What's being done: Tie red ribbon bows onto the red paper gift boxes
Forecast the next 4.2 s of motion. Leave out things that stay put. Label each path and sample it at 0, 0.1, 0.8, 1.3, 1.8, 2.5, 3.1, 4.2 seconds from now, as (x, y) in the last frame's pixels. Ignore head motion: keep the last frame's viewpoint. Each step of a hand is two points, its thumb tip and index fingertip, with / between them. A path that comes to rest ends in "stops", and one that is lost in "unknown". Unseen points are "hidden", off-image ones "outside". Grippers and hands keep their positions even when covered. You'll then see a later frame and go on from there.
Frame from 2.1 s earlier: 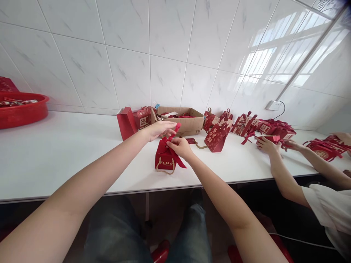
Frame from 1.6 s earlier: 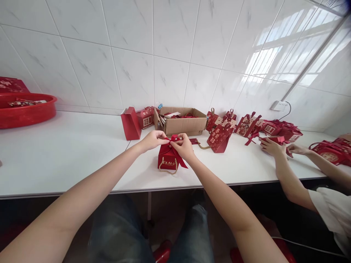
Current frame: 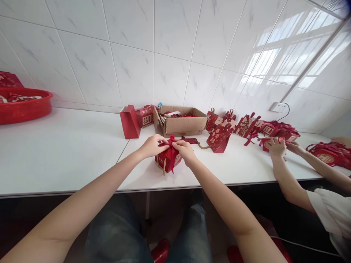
right hand: (171, 142)/(169, 146) (172, 142)/(169, 145) (181, 154)/(178, 147) (186, 150)/(180, 147) (178, 147)/(170, 147) (177, 150)/(168, 146) (178, 152)/(168, 153) (174, 147)/(171, 146)

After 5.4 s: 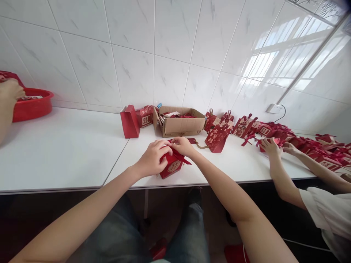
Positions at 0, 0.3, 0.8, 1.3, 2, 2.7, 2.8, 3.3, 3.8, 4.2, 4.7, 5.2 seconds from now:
red gift box with gold emblem and cord handles: (170, 164) (170, 161) (170, 162) (169, 163) (168, 162) (168, 162) (168, 162) (168, 163) (168, 163) (168, 160) (166, 150) (165, 151)
red satin ribbon: (173, 150) (173, 152) (172, 148) (171, 148) (167, 149) (168, 148) (169, 148) (168, 149) (171, 148) (169, 147) (167, 138) (164, 140)
left hand: (164, 157)/(169, 155) (176, 162)/(173, 155) (173, 159)/(171, 157) (173, 159)/(175, 159) (163, 143)/(164, 141) (167, 146)/(170, 141) (167, 146)/(171, 142) (166, 150)/(166, 147) (169, 149)/(166, 149) (169, 144)/(164, 145) (166, 141)/(162, 138) (165, 134)/(161, 140)
right hand: (171, 145)/(170, 147) (170, 144)/(170, 146) (171, 144)/(171, 146) (171, 144)/(171, 146) (169, 144)/(170, 147) (172, 147)/(173, 146) (174, 150)/(173, 146) (177, 152)/(170, 150) (176, 148)/(171, 145) (177, 146)/(170, 145) (173, 139)/(168, 134) (169, 140)/(166, 140)

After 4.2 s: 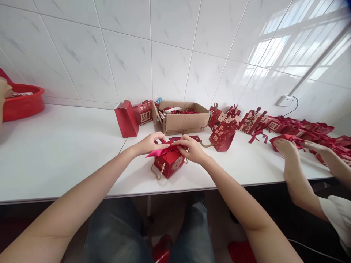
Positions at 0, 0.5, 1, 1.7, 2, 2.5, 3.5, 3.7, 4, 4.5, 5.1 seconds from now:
red gift box with gold emblem and cord handles: (169, 163) (167, 150) (166, 152) (166, 156) (165, 156) (165, 158) (167, 156) (167, 156) (167, 156) (167, 157) (164, 158)
red satin ribbon: (170, 148) (168, 137) (164, 139) (163, 143) (164, 143) (163, 144) (166, 146) (166, 146) (167, 145) (167, 141) (169, 144)
left hand: (171, 145)/(164, 145) (167, 140)/(163, 137) (165, 133)/(161, 139) (163, 141)/(161, 142) (164, 136)/(161, 142) (165, 136)/(159, 141) (161, 133)/(157, 143) (162, 132)/(161, 140) (166, 139)/(165, 142) (171, 142)/(171, 144) (171, 142)/(169, 146)
right hand: (179, 146)/(171, 145) (175, 138)/(169, 133) (170, 140)/(166, 139) (166, 143)/(166, 144) (165, 145)/(166, 146) (166, 146)/(169, 149) (176, 134)/(174, 132) (176, 134)/(173, 131) (176, 142)/(174, 136) (171, 137)/(173, 139) (173, 157)/(171, 160)

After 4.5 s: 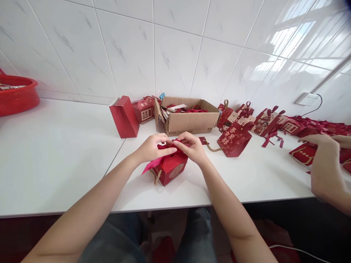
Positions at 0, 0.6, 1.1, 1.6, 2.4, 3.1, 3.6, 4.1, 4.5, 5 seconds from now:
red gift box with gold emblem and cord handles: (170, 167) (166, 167) (163, 167) (164, 167) (168, 166) (168, 166) (168, 167) stops
red satin ribbon: (171, 147) (172, 150) (164, 152) (170, 152) (171, 151) (168, 152) (168, 155) (168, 154) (169, 153) (171, 153)
left hand: (175, 148)/(175, 150) (175, 148)/(172, 151) (169, 142)/(171, 140) (169, 149)/(170, 142) (169, 148)/(170, 144) (166, 147)/(164, 151) (170, 145)/(163, 151) (170, 145)/(161, 150) (170, 146)/(161, 150) (161, 134)/(166, 139)
right hand: (175, 143)/(178, 144) (177, 167)/(175, 170) (159, 179)/(159, 156) (170, 169)/(161, 166) (179, 191)/(175, 182) (177, 152)/(169, 153) (179, 154)/(167, 154) (181, 156)/(167, 155) (181, 155)/(170, 154) (188, 150)/(182, 142)

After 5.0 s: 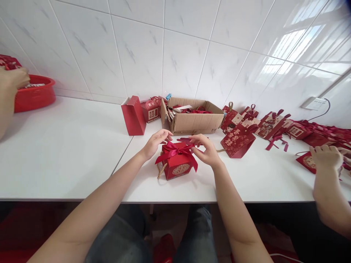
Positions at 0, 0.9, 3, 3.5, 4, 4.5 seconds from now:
red gift box with gold emblem and cord handles: (177, 163) (207, 171) (236, 151) stops
red satin ribbon: (177, 150) (208, 158) (243, 141) stops
left hand: (168, 132)/(172, 137) (177, 140)/(178, 141) (175, 144)/(174, 141) (171, 141)/(171, 138) (165, 137)/(160, 129) (146, 129)/(128, 117)
right hand: (193, 148)/(188, 140) (210, 181)/(222, 152) unknown

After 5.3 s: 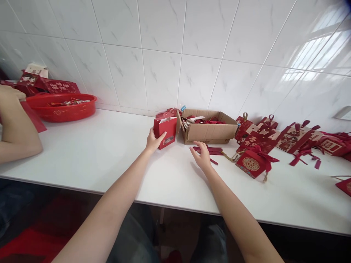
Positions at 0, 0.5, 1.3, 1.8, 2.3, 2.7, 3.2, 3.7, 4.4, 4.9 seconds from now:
red paper gift bag with window: (166, 132) (185, 156) (188, 162) (198, 156) (198, 157) (203, 163) (197, 161) (191, 163) stops
white folded card with red cartoon print: hidden hidden hidden (197, 117) (198, 108) (195, 122) (198, 140) (194, 151) stops
left hand: (166, 133)/(158, 126) (184, 149)/(184, 144) (181, 144)/(183, 144) (189, 116)/(191, 115) (194, 105)/(194, 106) (188, 120)/(182, 101) (190, 138)/(195, 138) (195, 146)/(191, 135) (194, 144)/(188, 132) (195, 145)/(188, 132)
right hand: (191, 148)/(193, 143) (201, 144)/(197, 135) (198, 141)/(200, 139) (208, 137)/(204, 139) (208, 136)/(204, 138) (217, 136)/(210, 137) (205, 140)/(207, 140) (207, 140)/(201, 141) (201, 145)/(203, 144) (200, 146)/(203, 145)

